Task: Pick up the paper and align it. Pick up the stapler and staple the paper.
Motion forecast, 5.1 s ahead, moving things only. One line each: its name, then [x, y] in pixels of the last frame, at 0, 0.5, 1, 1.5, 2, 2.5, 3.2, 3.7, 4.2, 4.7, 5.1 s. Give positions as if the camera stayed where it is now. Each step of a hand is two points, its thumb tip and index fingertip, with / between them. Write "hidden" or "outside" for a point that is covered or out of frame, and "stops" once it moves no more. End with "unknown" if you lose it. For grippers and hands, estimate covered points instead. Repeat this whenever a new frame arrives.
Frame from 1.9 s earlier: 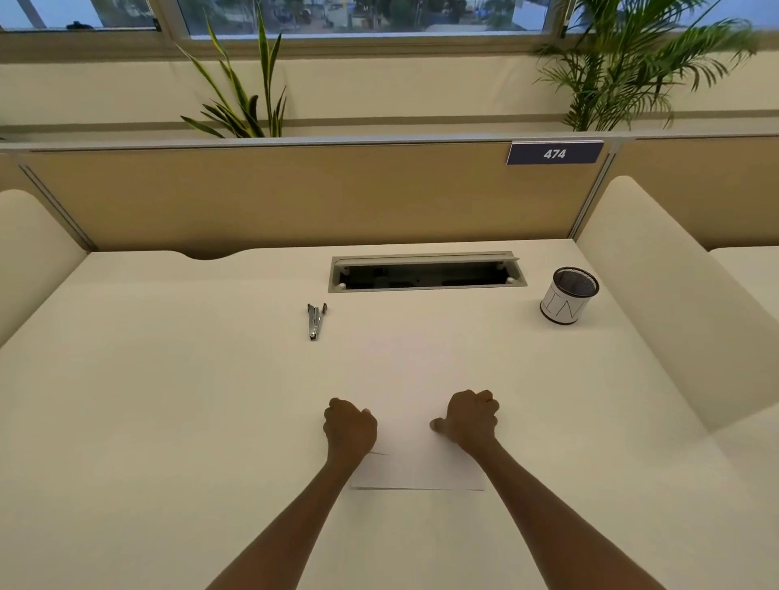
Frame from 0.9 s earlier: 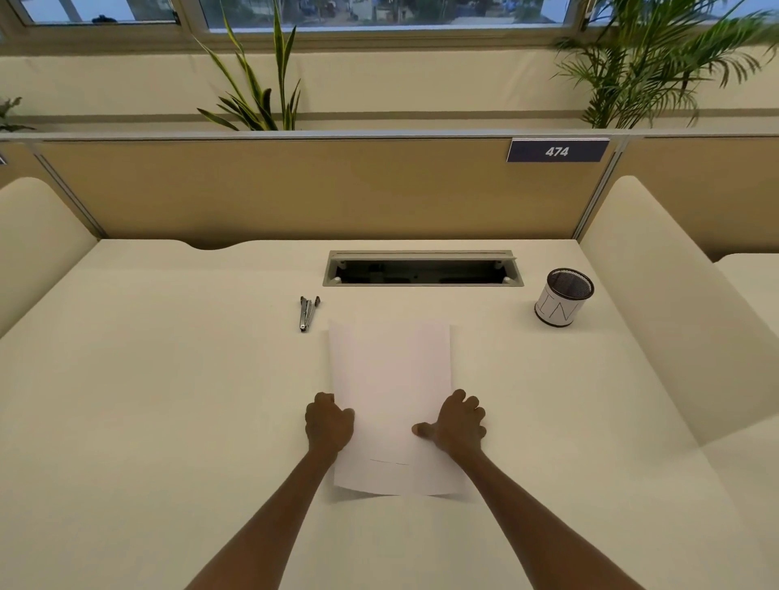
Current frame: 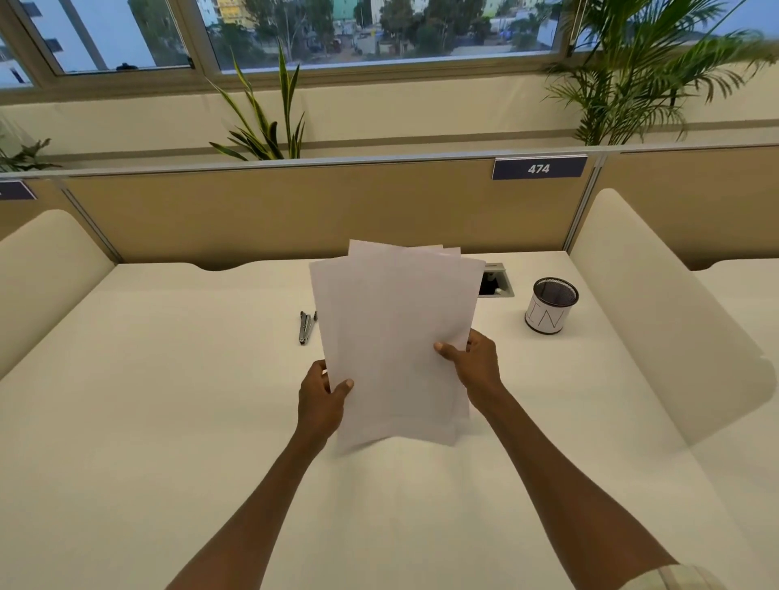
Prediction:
stack of white paper sheets: [397, 344] [408, 337] [408, 341] [408, 345] [411, 344] [409, 347] [384, 354] [330, 376] [300, 383] [292, 392] [285, 392]
left hand: [350, 380]/[339, 366] [369, 358]/[353, 337] [378, 346]/[356, 328] [366, 338]/[357, 326] [354, 332]/[352, 324] [357, 337]/[355, 334] [328, 344]/[330, 342] [260, 337]/[237, 321] [277, 309]/[283, 301] [259, 334]/[266, 336] [255, 337]/[260, 336]
right hand: [435, 346]/[442, 334] [445, 327]/[453, 317] [442, 325]/[450, 312] [440, 327]/[449, 310] [445, 324]/[455, 307] [438, 329]/[449, 312] [429, 314]/[426, 304] [365, 327]/[361, 324] [327, 333]/[325, 335] [312, 324]/[319, 332] [293, 321]/[313, 314]

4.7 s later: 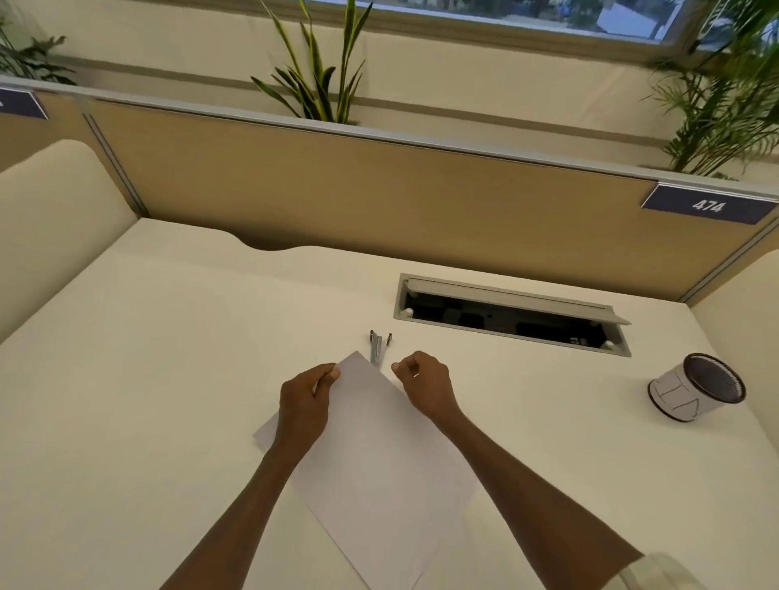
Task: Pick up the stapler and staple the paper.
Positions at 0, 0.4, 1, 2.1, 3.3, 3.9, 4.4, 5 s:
stack of white paper sheets: [371, 462] [357, 456] [372, 456] [410, 463] [419, 460] [407, 461] [389, 455] [369, 451]
small metal stapler: [379, 348] [375, 342] [401, 326] [474, 351] [484, 354] [483, 348] [438, 360] [386, 343]
left hand: [332, 372]/[339, 373] [322, 369]/[326, 365] [340, 360]/[344, 360] [414, 344]/[418, 350] [422, 347]/[426, 359] [406, 349]/[407, 361] [377, 360]/[385, 358] [347, 360]/[356, 356]
right hand: [396, 364]/[402, 374] [363, 347]/[385, 338] [394, 332]/[390, 317] [464, 359]/[451, 330] [473, 353]/[459, 327] [472, 358]/[462, 326] [417, 350]/[447, 353] [378, 348]/[395, 350]

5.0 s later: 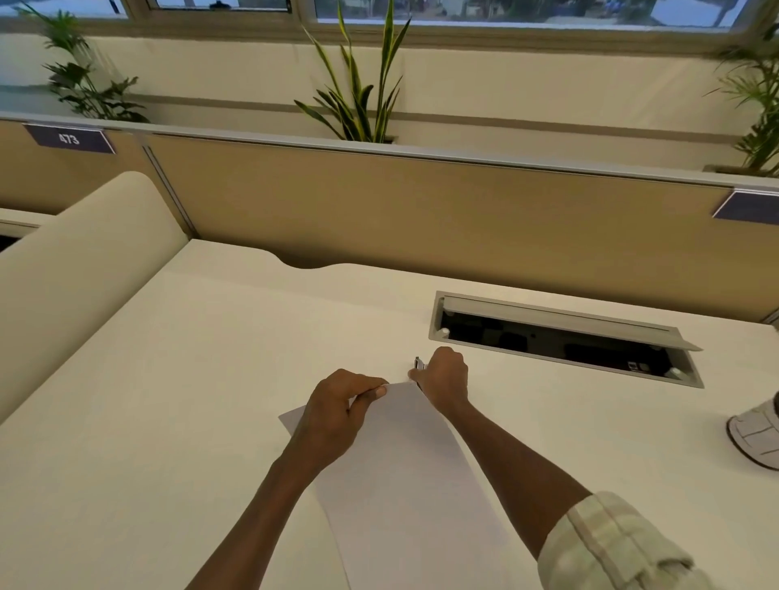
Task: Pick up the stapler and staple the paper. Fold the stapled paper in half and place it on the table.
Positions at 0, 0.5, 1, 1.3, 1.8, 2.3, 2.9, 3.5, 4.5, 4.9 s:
stack of white paper sheets: [399, 489] [401, 493] [452, 499] [556, 490] outside outside outside outside outside outside
left hand: [378, 389]/[387, 384] [383, 391]/[392, 386] [440, 374]/[447, 376] [550, 366]/[549, 359] outside unknown
right hand: [412, 371]/[430, 374] [408, 349]/[435, 372] [492, 406]/[485, 386] [618, 400]/[603, 376] outside outside outside outside outside outside

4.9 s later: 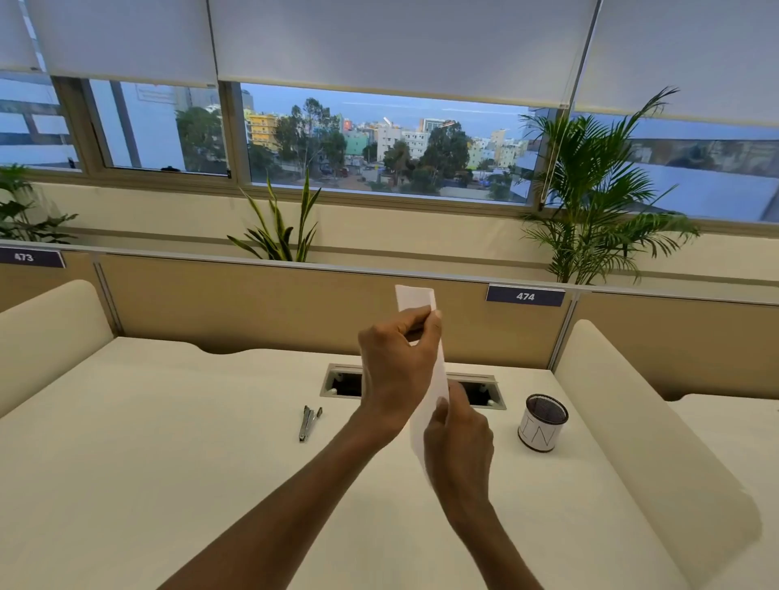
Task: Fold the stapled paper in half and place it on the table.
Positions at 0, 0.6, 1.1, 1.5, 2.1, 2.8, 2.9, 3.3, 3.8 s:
stack of white paper sheets: [436, 383] [330, 406] [238, 410] [227, 397] [247, 381] [252, 371] [253, 370] [254, 370] [250, 363]
left hand: [438, 312]/[437, 306] [268, 403]/[274, 431] [183, 422]/[183, 446] [181, 411]/[178, 426] [205, 392]/[201, 396] [198, 398]/[202, 391] [198, 398]/[202, 390] [198, 395]/[204, 389] [203, 396]/[194, 386]
right hand: [441, 400]/[445, 377] [371, 397]/[373, 386] [304, 454]/[299, 444] [274, 442]/[273, 432] [275, 414]/[273, 411] [282, 406]/[277, 405] [281, 404]/[278, 404] [279, 400]/[283, 402] [277, 393]/[280, 396]

